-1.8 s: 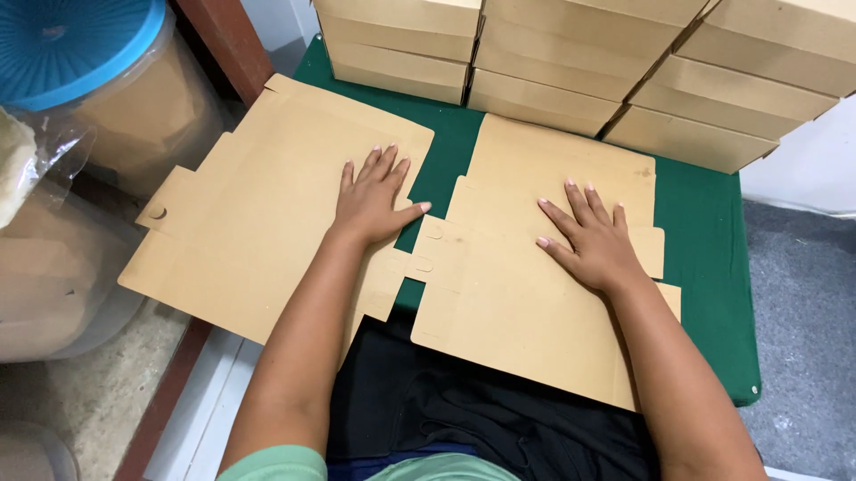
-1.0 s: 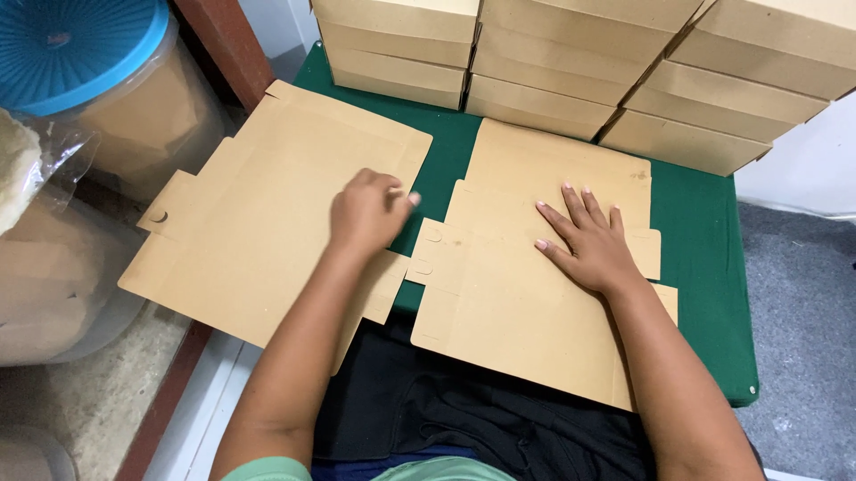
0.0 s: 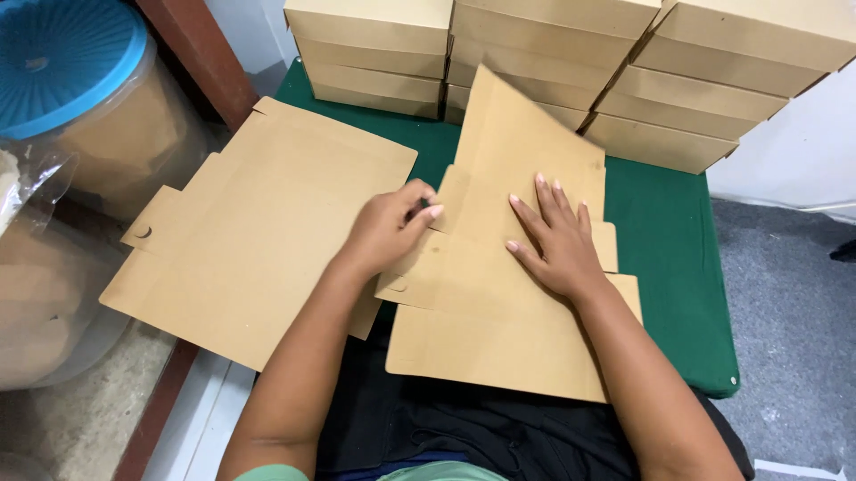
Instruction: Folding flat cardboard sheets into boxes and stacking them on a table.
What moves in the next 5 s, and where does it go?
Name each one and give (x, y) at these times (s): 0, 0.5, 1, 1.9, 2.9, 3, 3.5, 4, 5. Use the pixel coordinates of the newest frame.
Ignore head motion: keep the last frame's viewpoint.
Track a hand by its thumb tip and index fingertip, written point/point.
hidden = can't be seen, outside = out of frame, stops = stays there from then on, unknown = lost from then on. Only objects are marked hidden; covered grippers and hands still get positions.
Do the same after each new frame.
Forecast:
flat brown die-cut cardboard box sheet: (508, 261) (471, 235) (481, 226) (476, 230) (482, 205) stops
left hand: (435, 214)/(434, 202) (385, 195)/(373, 166) (476, 218)/(462, 182) (454, 202)/(462, 184) (469, 193)/(482, 166) (480, 213)/(496, 181) (480, 230)/(482, 204) (488, 244)/(481, 204) (426, 205)/(430, 196)
right hand: (509, 246)/(509, 201) (475, 233)/(475, 203) (479, 231)/(481, 202) (452, 300)/(447, 243) (496, 238)/(497, 239) (492, 231)/(508, 232) (499, 216)/(512, 218) (508, 211)/(517, 205) (559, 227)/(562, 239)

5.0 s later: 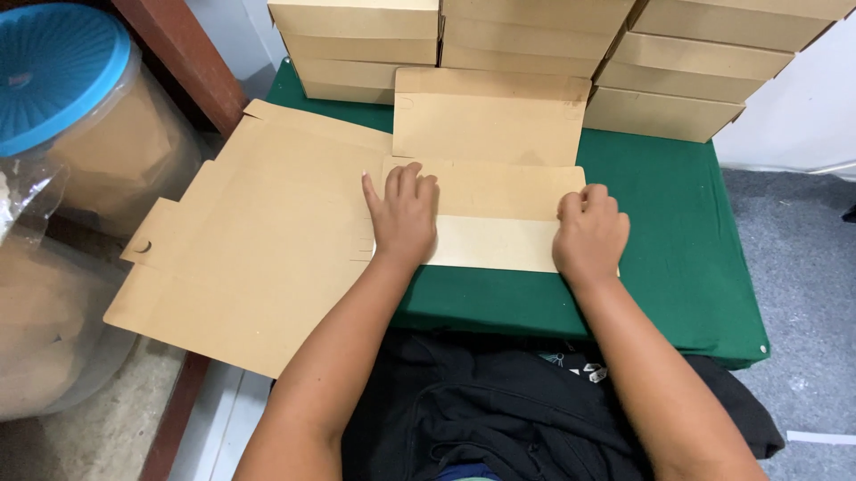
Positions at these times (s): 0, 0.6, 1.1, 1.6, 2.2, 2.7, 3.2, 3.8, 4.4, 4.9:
flat brown die-cut cardboard box sheet: (488, 184) (489, 181) (488, 174) (495, 161) (496, 142) (499, 140) (501, 164) (508, 155) (505, 166) (504, 164)
left hand: (428, 192)/(431, 184) (434, 198)/(428, 182) (435, 197)/(438, 191) (493, 224)/(473, 195) (466, 199)/(476, 184) (402, 171)/(411, 168) (398, 164)/(385, 150) (484, 199)/(476, 147) (493, 221)/(480, 170) (486, 212)/(477, 172)
right hand: (566, 205)/(571, 217) (432, 215)/(439, 223) (501, 238)/(512, 230) (503, 251)/(502, 224) (558, 214)/(543, 202) (621, 184)/(608, 180) (609, 181)/(613, 182) (540, 198)/(535, 166) (521, 222)/(518, 187) (527, 211)/(522, 181)

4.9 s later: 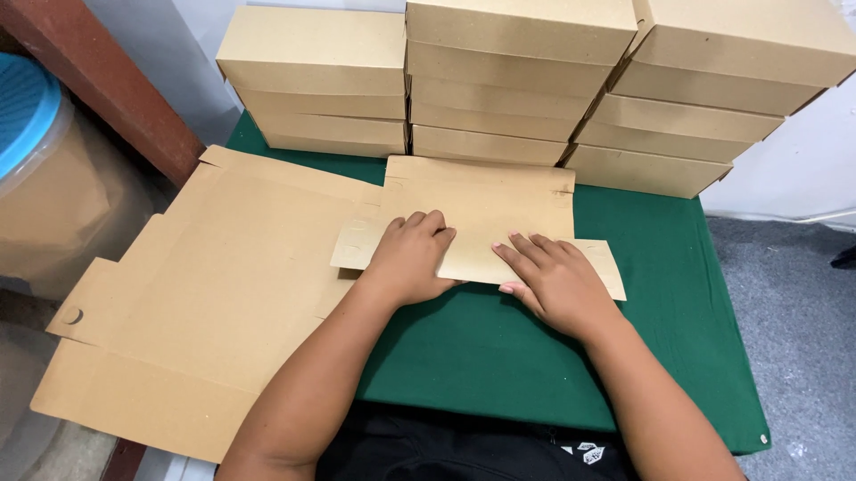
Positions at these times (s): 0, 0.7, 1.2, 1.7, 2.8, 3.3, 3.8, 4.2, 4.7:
flat brown die-cut cardboard box sheet: (477, 230) (479, 228) (479, 229) (480, 230) (479, 237) (480, 238) (481, 241) (486, 246) (479, 242)
left hand: (458, 283)/(449, 236) (469, 264)/(484, 246) (469, 275)/(481, 244) (476, 291)/(474, 248) (381, 237)/(374, 211) (473, 256)/(476, 225) (388, 238)/(378, 210) (483, 258)/(472, 224) (397, 239)/(378, 205)
right hand: (502, 284)/(498, 248) (520, 275)/(507, 252) (503, 276)/(495, 246) (514, 289)/(508, 253) (572, 247)/(581, 253) (476, 255)/(462, 220) (566, 253)/(583, 224) (489, 258)/(495, 223) (564, 256)/(586, 223)

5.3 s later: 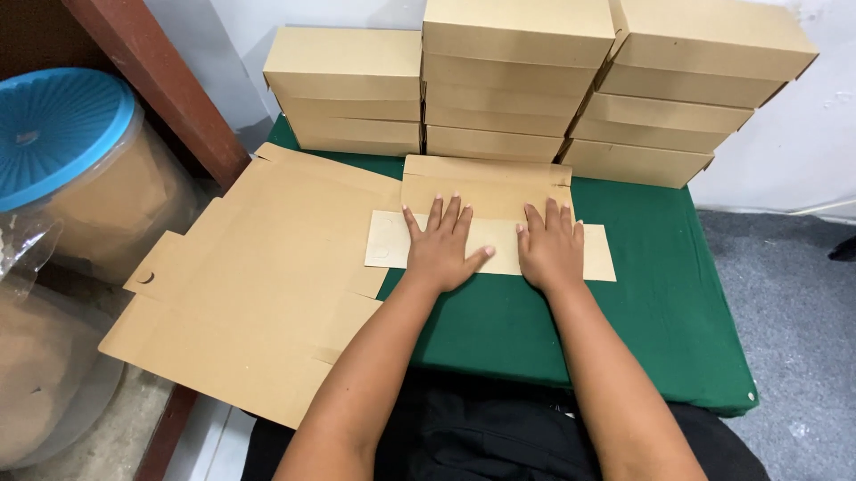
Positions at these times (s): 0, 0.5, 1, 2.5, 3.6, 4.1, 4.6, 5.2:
flat brown die-cut cardboard box sheet: (488, 224) (504, 258) (500, 267) (472, 264) (468, 263) (470, 261) (469, 264) (443, 269)
left hand: (493, 249)/(468, 210) (487, 305)/(485, 246) (482, 302)/(489, 272) (451, 280)/(424, 239) (452, 276)/(424, 237) (457, 281)/(429, 238) (441, 267)/(429, 235) (350, 245)/(358, 207)
right hand: (520, 227)/(528, 207) (517, 270)/(548, 279) (543, 233)/(555, 215) (564, 225)/(578, 203) (498, 269)/(518, 228) (517, 224)/(536, 195) (513, 239)/(538, 209) (539, 255)/(541, 216)

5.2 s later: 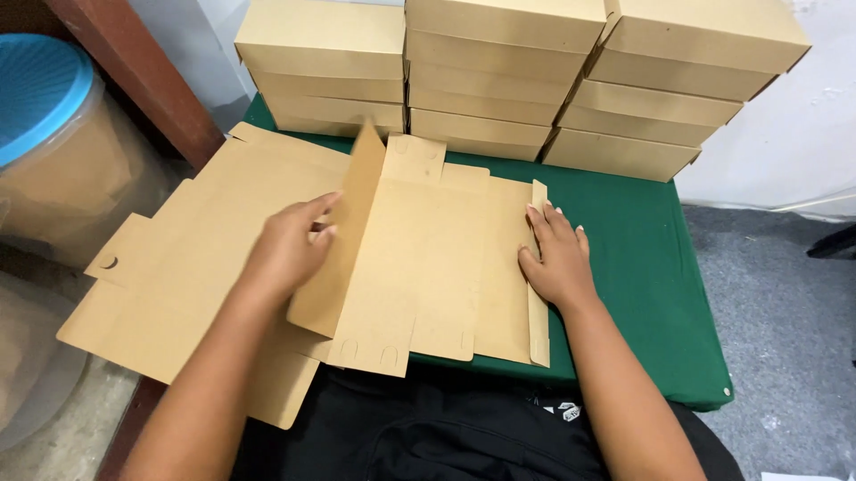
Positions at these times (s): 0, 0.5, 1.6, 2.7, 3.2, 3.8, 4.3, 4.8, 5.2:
flat brown die-cut cardboard box sheet: (425, 261) (419, 258) (426, 256) (390, 255) stops
left hand: (328, 233)/(337, 193) (454, 274)/(443, 230) (491, 270)/(471, 235) (455, 221)/(461, 224) (436, 219)/(432, 205) (428, 239)/(424, 210) (442, 236)/(427, 211) (431, 231)/(426, 211) (433, 233)/(428, 211)
right hand: (524, 248)/(528, 207) (537, 228)/(533, 207) (529, 232)/(555, 235) (468, 209)/(461, 179) (438, 228)/(438, 194) (430, 235)/(433, 206) (455, 190)/(461, 173) (455, 224)/(471, 227) (446, 276)/(461, 281)

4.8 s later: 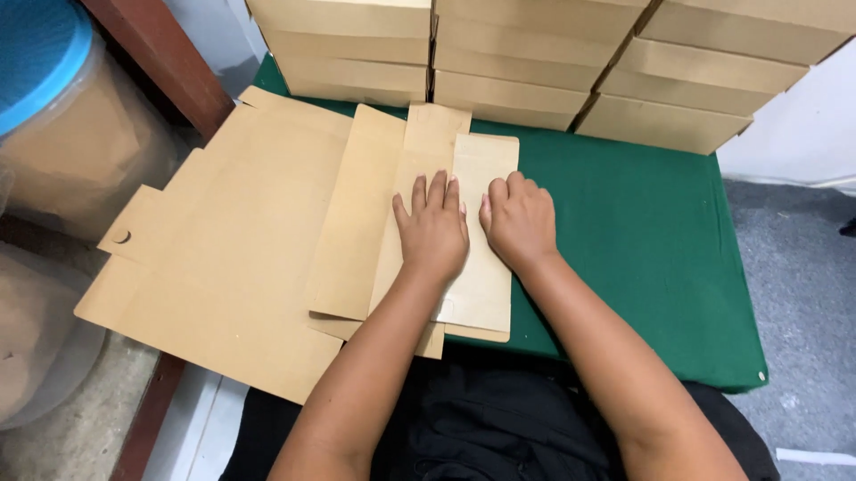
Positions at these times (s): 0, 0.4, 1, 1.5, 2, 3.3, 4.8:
flat brown die-cut cardboard box sheet: (417, 230) (420, 227) (416, 230) (416, 231) (422, 230) (484, 215) (473, 243)
left hand: (460, 207)/(453, 185) (461, 209)/(455, 185) (460, 208)/(453, 184) (459, 208)/(449, 183) (474, 212)/(455, 182) (566, 347)/(574, 284) (518, 225)/(515, 220)
right hand: (483, 199)/(501, 203) (474, 255)/(490, 261) (509, 151)/(522, 160) (493, 224)/(502, 232) (530, 196)/(536, 206) (571, 192)/(570, 183) (532, 207)/(530, 187)

